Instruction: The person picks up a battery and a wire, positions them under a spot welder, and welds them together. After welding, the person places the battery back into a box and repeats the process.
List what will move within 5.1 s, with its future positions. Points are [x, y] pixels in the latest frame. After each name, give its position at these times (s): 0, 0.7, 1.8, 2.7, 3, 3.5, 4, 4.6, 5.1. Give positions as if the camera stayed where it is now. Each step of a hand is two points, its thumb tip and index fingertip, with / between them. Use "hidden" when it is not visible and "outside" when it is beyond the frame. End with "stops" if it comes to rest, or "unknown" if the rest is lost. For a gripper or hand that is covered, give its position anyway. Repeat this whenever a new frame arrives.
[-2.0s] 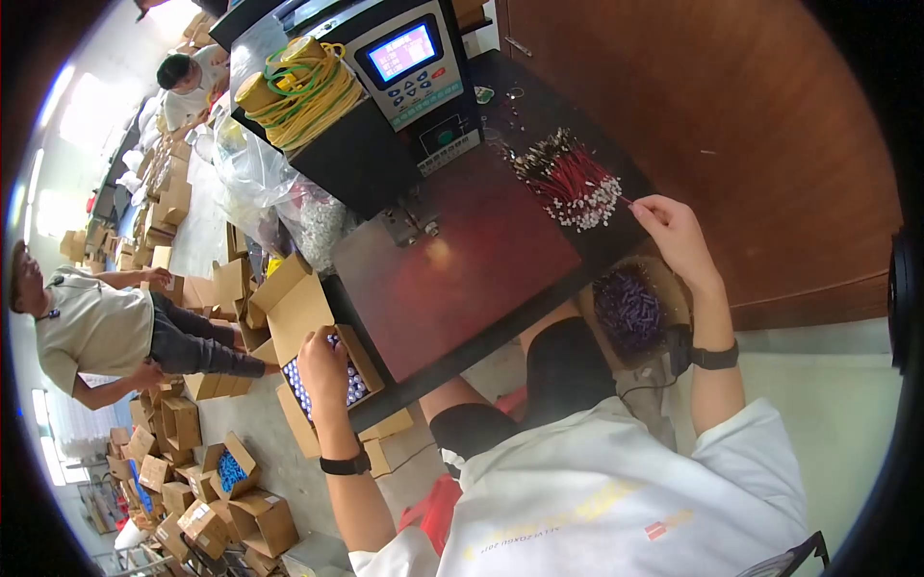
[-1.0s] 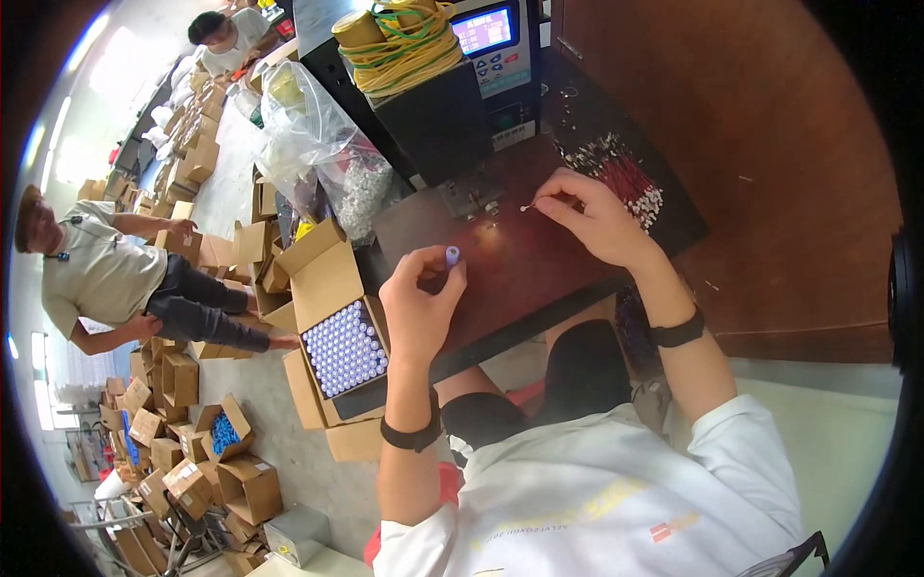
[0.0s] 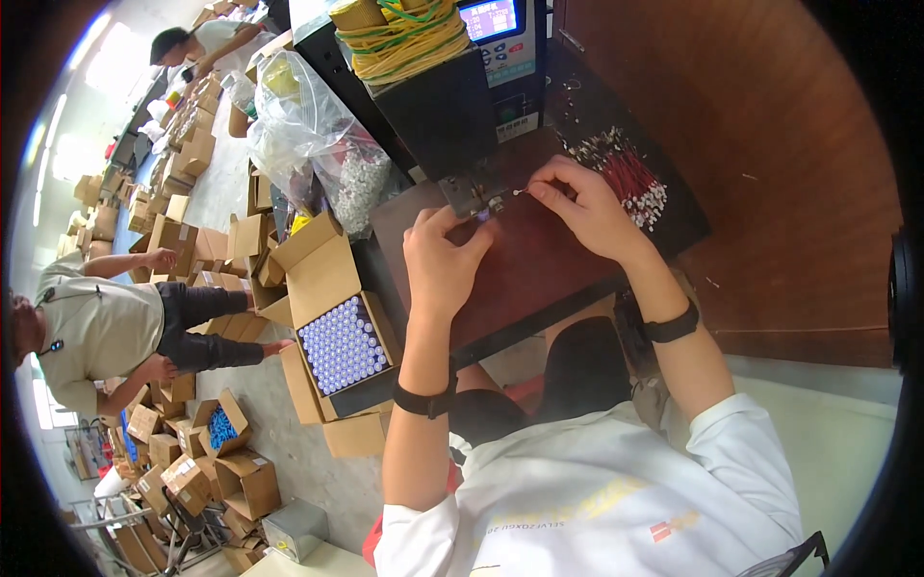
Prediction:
purple cylindrical battery: [481, 216] [463, 231] [485, 229] hidden hidden hidden hidden hidden hidden
red wire with white connector: [525, 189] [505, 212] [501, 222] hidden hidden hidden hidden hidden hidden
purple cylindrical battery: hidden hidden hidden hidden hidden hidden [354, 308] [433, 259] [474, 227]
red wire with white connector: hidden hidden hidden hidden [646, 247] [677, 269] [646, 240] [548, 198] [535, 192]
left hand: [487, 232]/[473, 215] [479, 232]/[461, 228] [489, 246]/[479, 238] [456, 244]/[464, 234] [458, 242]/[465, 231] [373, 298]/[370, 281] [361, 307]/[350, 303] [440, 266]/[422, 254] [477, 240]/[458, 227]
right hand: [535, 190]/[534, 188] [521, 214]/[523, 210] [511, 224]/[519, 221] [641, 233]/[648, 232] [656, 268]/[655, 260] [683, 284]/[677, 279] [665, 246]/[661, 248] [569, 195]/[566, 196] [555, 187]/[552, 188]

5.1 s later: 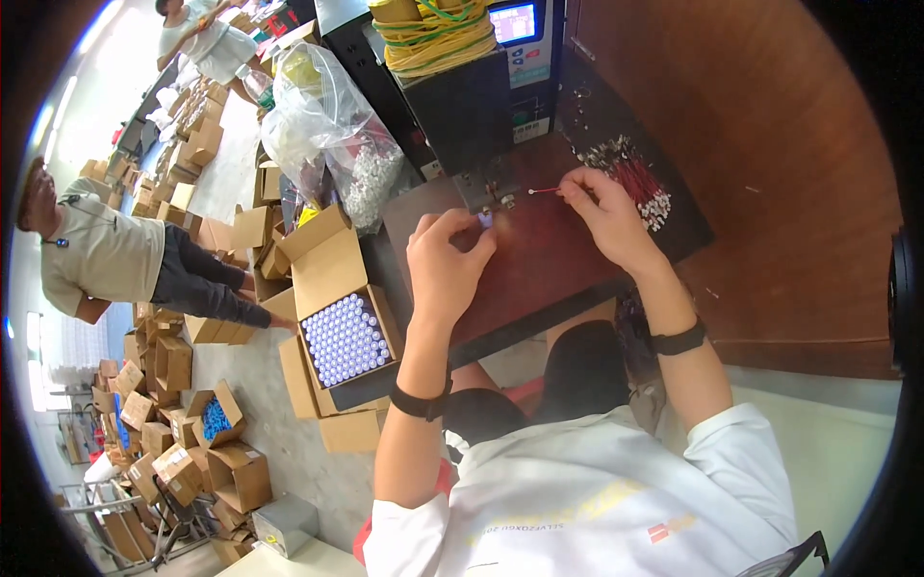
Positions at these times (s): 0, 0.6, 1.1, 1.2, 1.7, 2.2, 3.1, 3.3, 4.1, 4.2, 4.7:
purple cylindrical battery: [485, 221] [492, 215] [482, 224] [472, 226] [493, 216] [497, 216] [496, 214] [494, 216] [677, 214] [683, 234] hidden
red wire with white connector: [546, 190] [543, 189] [537, 201] [525, 209] [524, 204] [521, 200] [521, 198] [520, 200] [688, 209] [700, 228] hidden
left hand: [487, 233]/[469, 220] [496, 229]/[477, 214] [491, 227]/[470, 225] [488, 223]/[468, 222] [506, 228]/[491, 223] [505, 228]/[487, 230] [505, 227]/[490, 225] [505, 227]/[489, 228] [480, 238]/[488, 222] [467, 234]/[475, 221] [462, 233]/[470, 220]
right hand: [565, 186]/[561, 187] [563, 185]/[562, 182] [556, 200]/[555, 200] [546, 207]/[547, 205] [536, 203]/[537, 202] [531, 200]/[534, 196] [531, 199]/[535, 194] [530, 200]/[536, 194] [700, 211]/[698, 218] [712, 231]/[710, 239] [677, 230]/[685, 234]

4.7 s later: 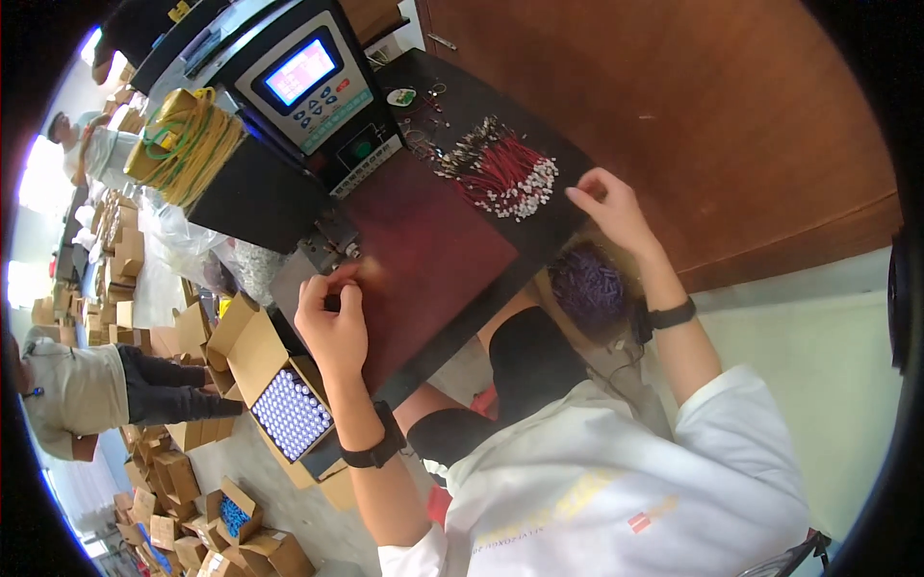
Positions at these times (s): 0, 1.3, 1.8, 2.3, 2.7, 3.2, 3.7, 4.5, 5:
purple cylindrical battery: hidden [295, 381] [315, 347] [345, 299] [359, 264] [363, 259] [363, 258] [363, 274] [364, 263]
red wire with white connector: hidden [565, 158] [524, 164] [423, 222] [402, 211] [395, 202] [394, 203] [409, 225] [386, 243]
left hand: [344, 286]/[348, 269] [306, 390]/[301, 385] [318, 327]/[309, 322] [359, 303]/[341, 298] [372, 272]/[358, 264] [373, 270]/[361, 257] [373, 270]/[359, 258] [366, 287]/[351, 281] [377, 267]/[367, 267]
right hand: [570, 192]/[581, 192] [586, 157]/[582, 154] [541, 156]/[538, 161] [437, 206]/[438, 212] [413, 187]/[416, 195] [402, 183]/[408, 194] [399, 182]/[407, 193] [427, 222]/[428, 221] [403, 236]/[405, 236]

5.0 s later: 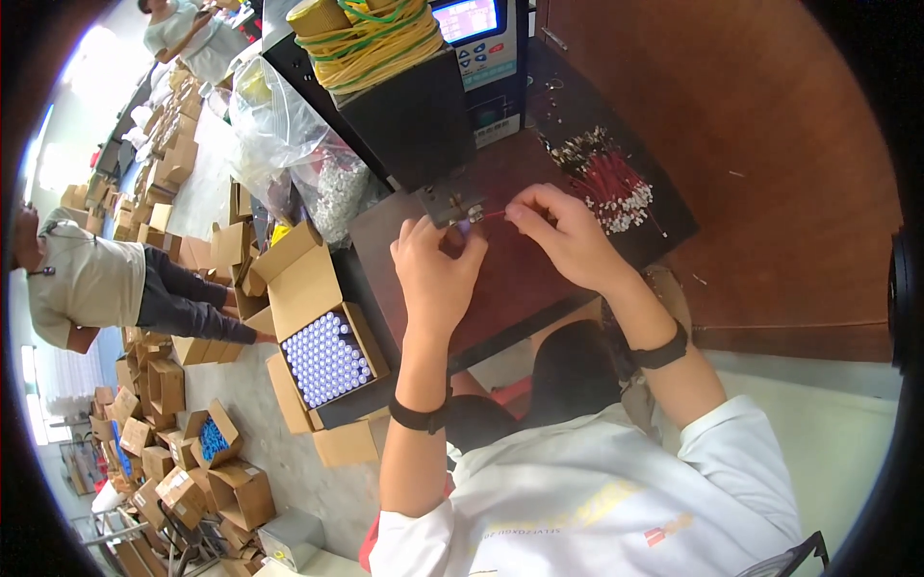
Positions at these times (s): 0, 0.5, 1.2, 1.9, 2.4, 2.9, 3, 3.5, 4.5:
purple cylindrical battery: [463, 228] [465, 224] [464, 225] [465, 229] [631, 270] hidden hidden hidden hidden
red wire with white connector: [492, 215] [489, 211] [488, 210] [490, 214] [648, 257] hidden hidden hidden hidden
left hand: [475, 236]/[464, 233] [476, 235]/[467, 231] [476, 234]/[468, 228] [474, 237]/[463, 231] [450, 239]/[454, 229] [439, 215]/[431, 209] [442, 222]/[436, 217] [450, 256]/[427, 238] [460, 256]/[428, 231]
right hand: [514, 214]/[512, 215] [505, 209]/[506, 209] [505, 211]/[508, 207] [505, 214]/[506, 212] [661, 261]/[654, 266] [642, 312]/[642, 304] [617, 334]/[616, 326] [592, 367]/[590, 360] [616, 218]/[629, 206]

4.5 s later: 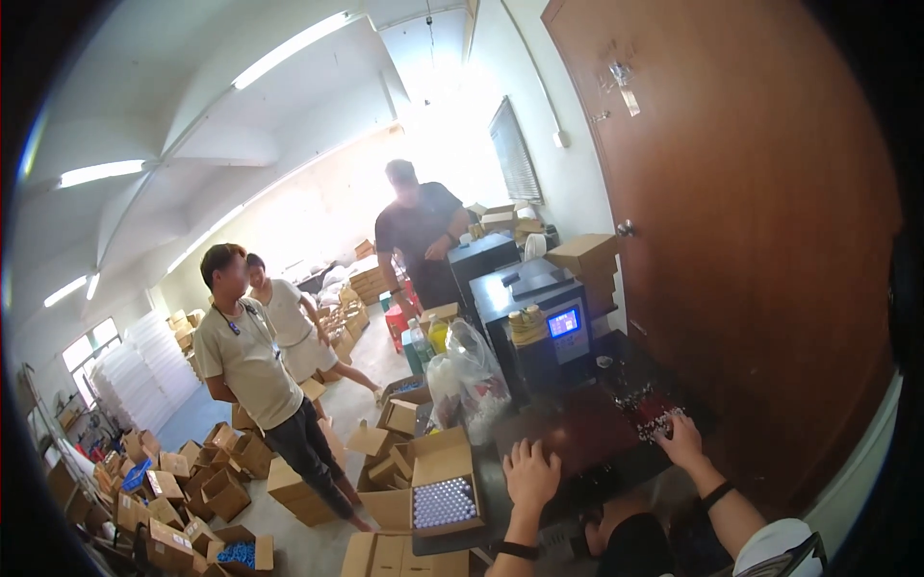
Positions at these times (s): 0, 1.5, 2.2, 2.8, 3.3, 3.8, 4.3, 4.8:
purple cylindrical battery: hidden [455, 490] [470, 468] [541, 439] [556, 428] stops
red wire with white connector: hidden hidden [648, 386] [596, 397] stops
left hand: [553, 454]/[537, 440] [470, 484]/[465, 480] [466, 463]/[459, 459] [544, 446]/[537, 440] [556, 436]/[547, 430] stops
right hand: [660, 435]/[669, 425] [687, 382]/[688, 377] [653, 391]/[657, 397] [600, 403]/[600, 411] stops

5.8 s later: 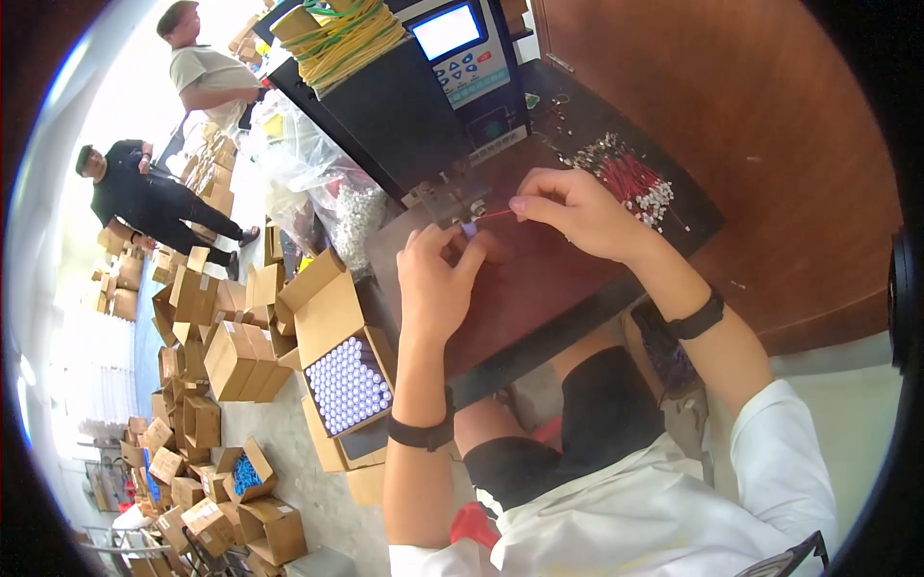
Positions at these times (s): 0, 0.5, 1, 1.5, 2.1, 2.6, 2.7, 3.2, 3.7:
purple cylindrical battery: [469, 229] [471, 227] [522, 223] hidden hidden hidden hidden hidden hidden
red wire with white connector: [495, 213] [495, 213] [544, 210] hidden hidden hidden hidden hidden hidden
purple cylindrical battery: hidden hidden hidden hidden [356, 349] [357, 349] [355, 349] [337, 330] [438, 258]
red wire with white connector: hidden hidden hidden hidden [683, 178] [690, 155] [695, 150] [684, 158] [531, 192]
left hand: [482, 243]/[465, 240] [482, 241]/[469, 236] [476, 256]/[472, 231] [345, 366]/[340, 361] [366, 352]/[351, 343] [362, 348]/[357, 338] [362, 347]/[357, 338] [331, 329]/[325, 326] [451, 265]/[439, 259]
right hand: [515, 205]/[519, 215] [512, 206]/[518, 222] [568, 201]/[573, 213] [690, 219]/[699, 218] [698, 189]/[696, 194] [699, 165]/[702, 168] [701, 163]/[705, 166] [684, 165]/[680, 167] [533, 190]/[530, 192]

